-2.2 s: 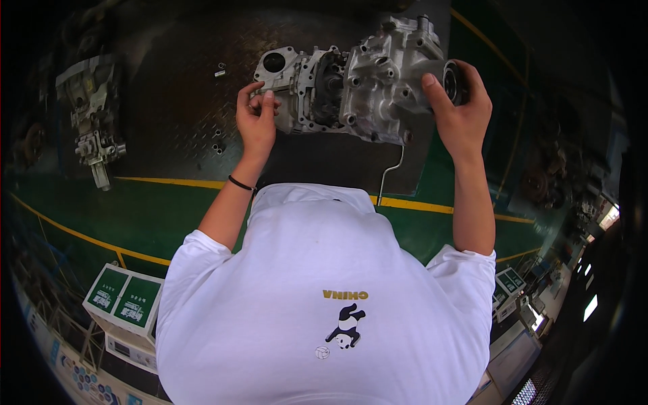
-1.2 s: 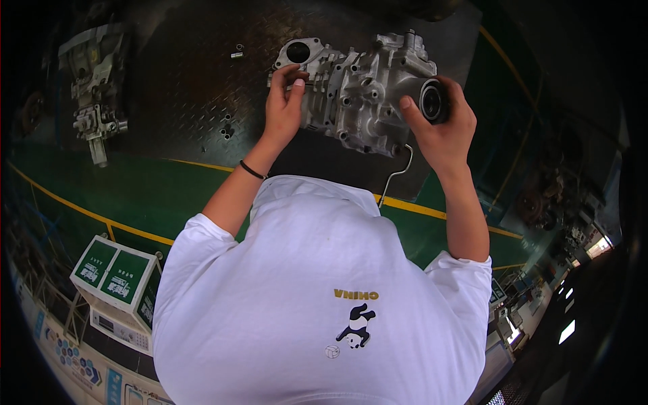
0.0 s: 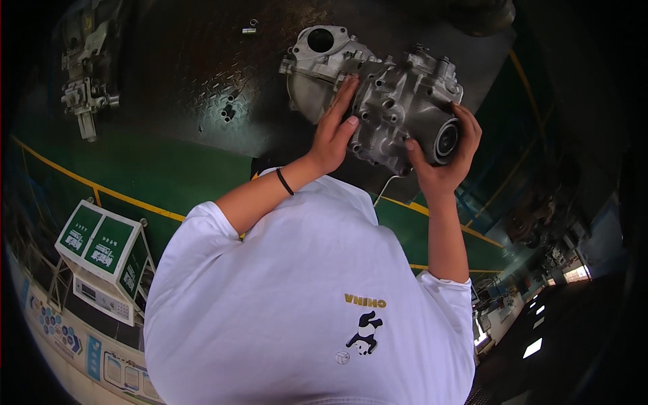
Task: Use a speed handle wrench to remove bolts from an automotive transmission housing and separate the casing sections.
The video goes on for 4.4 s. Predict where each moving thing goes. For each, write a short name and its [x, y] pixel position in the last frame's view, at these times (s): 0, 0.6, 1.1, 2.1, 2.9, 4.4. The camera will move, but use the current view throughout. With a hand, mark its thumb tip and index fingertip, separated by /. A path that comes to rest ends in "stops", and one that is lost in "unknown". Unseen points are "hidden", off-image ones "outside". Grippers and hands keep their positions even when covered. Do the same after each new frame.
silver transmission end casing with round seal: [407, 113] [405, 117] [407, 118] [395, 100] [374, 104] [387, 96]
handful of steel bolts: hidden [420, 48] [420, 48] [420, 48] [420, 48] [426, 84]
left hand: [357, 119]/[355, 79] [339, 131]/[359, 89] [363, 135]/[357, 88] [421, 151]/[432, 106] [400, 174]/[413, 124] [415, 150]/[425, 106]
right hand: [408, 137]/[455, 107] [415, 128]/[461, 115] [407, 130]/[470, 131] [433, 130]/[441, 124] [438, 56]/[445, 55] [431, 76]/[425, 75]

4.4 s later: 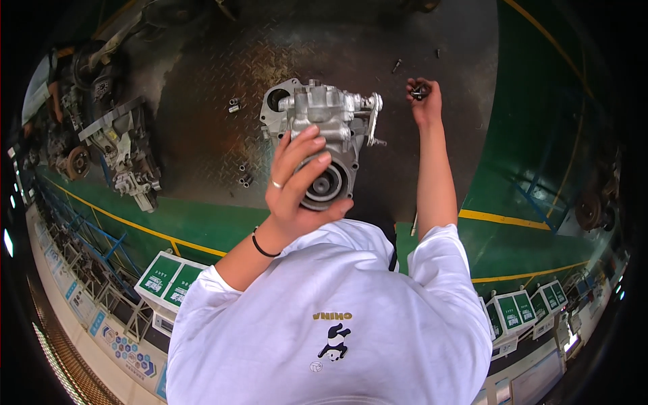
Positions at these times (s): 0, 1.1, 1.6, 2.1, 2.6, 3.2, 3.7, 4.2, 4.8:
silver transmission end casing with round seal: [322, 147] [305, 140] [306, 137] [310, 138] [306, 146] stops
handful of steel bolts: [419, 92] [383, 163] [365, 174] [362, 182] [341, 249] [331, 227] [338, 225] [358, 217] [354, 214]
steel bolt: hidden hidden hidden hidden hidden [254, 171] [261, 151] [266, 158] [270, 153]
left hand: [353, 201]/[329, 155] [331, 175]/[285, 123] [336, 167]/[294, 120] [338, 159]/[296, 117] [306, 237]/[297, 213] [266, 173]/[265, 159] [272, 151]/[264, 141] [271, 155]/[269, 145] [264, 167]/[271, 147]
right hand: [427, 79]/[420, 80] [369, 152]/[374, 146] [361, 158]/[366, 153] [361, 160]/[366, 145] [339, 232]/[339, 228] [330, 211]/[331, 204] [336, 207]/[336, 205] [354, 202]/[356, 198] [361, 207]/[354, 182]

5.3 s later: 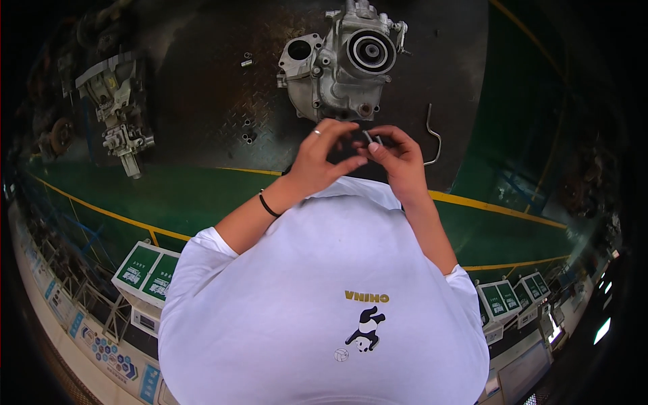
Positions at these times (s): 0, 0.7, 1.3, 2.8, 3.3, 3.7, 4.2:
handful of steel bolts: [373, 140] [355, 158] [394, 157] [402, 134] [398, 111] [396, 63] [391, 59]
steel bolt: hidden hidden hidden [312, 111] [310, 110] [299, 111] [305, 112]
left hand: [359, 157]/[354, 126] [332, 154]/[332, 150] [350, 143]/[358, 129] [309, 114]/[314, 105] [311, 114]/[305, 108] [311, 110]/[296, 97] [313, 112]/[300, 96]
right hand: [373, 144]/[369, 134] [357, 152]/[350, 147] [394, 154]/[388, 148] [404, 133]/[401, 128] [399, 111]/[396, 109] [394, 68]/[390, 59] [390, 65]/[388, 54]

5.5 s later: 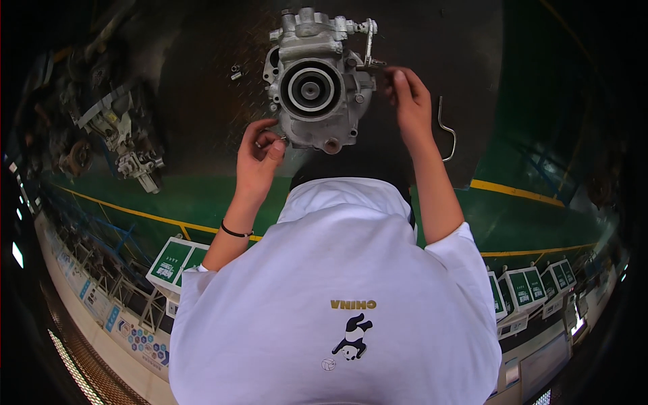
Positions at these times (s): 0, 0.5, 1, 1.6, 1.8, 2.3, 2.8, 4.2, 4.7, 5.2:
chrome speed handle wrench: [454, 138] [451, 139] [450, 140] [503, 248] [488, 235] [433, 258] [270, 316] [221, 349] [231, 335] [224, 343]
steel bolt: [283, 141] [274, 130] hidden hidden hidden hidden hidden hidden hidden hidden
left hand: [282, 141]/[274, 122] [257, 146]/[265, 137] [250, 178]/[261, 175] [290, 156]/[287, 142] [301, 148]/[292, 123] [299, 137]/[298, 120] [120, 308]/[88, 230] unknown
right hand: [391, 79]/[387, 77] [443, 144]/[456, 147] [448, 128]/[449, 129] [548, 317]/[501, 312] [540, 322]/[476, 309] [488, 360]/[424, 322] [282, 398]/[307, 321] [125, 221]/[110, 190] [200, 199]/[191, 171] [203, 191]/[188, 162]

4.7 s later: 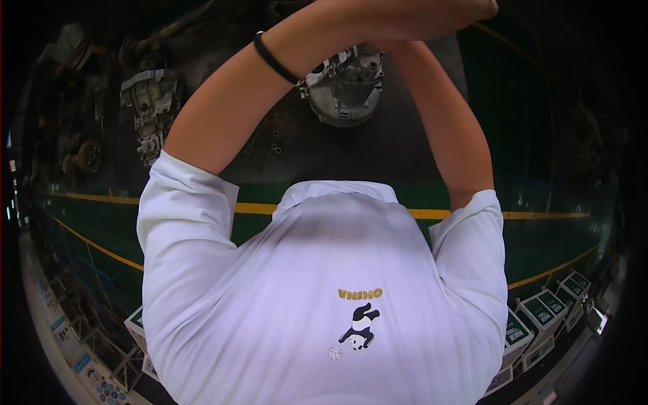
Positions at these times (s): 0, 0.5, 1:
chrome speed handle wrench: [339, 61] [344, 40] [355, 34]
left hand: outside/[436, 0] outside outside
right hand: [329, 15]/[323, 10] [339, 5]/outside [350, 10]/[344, 6]

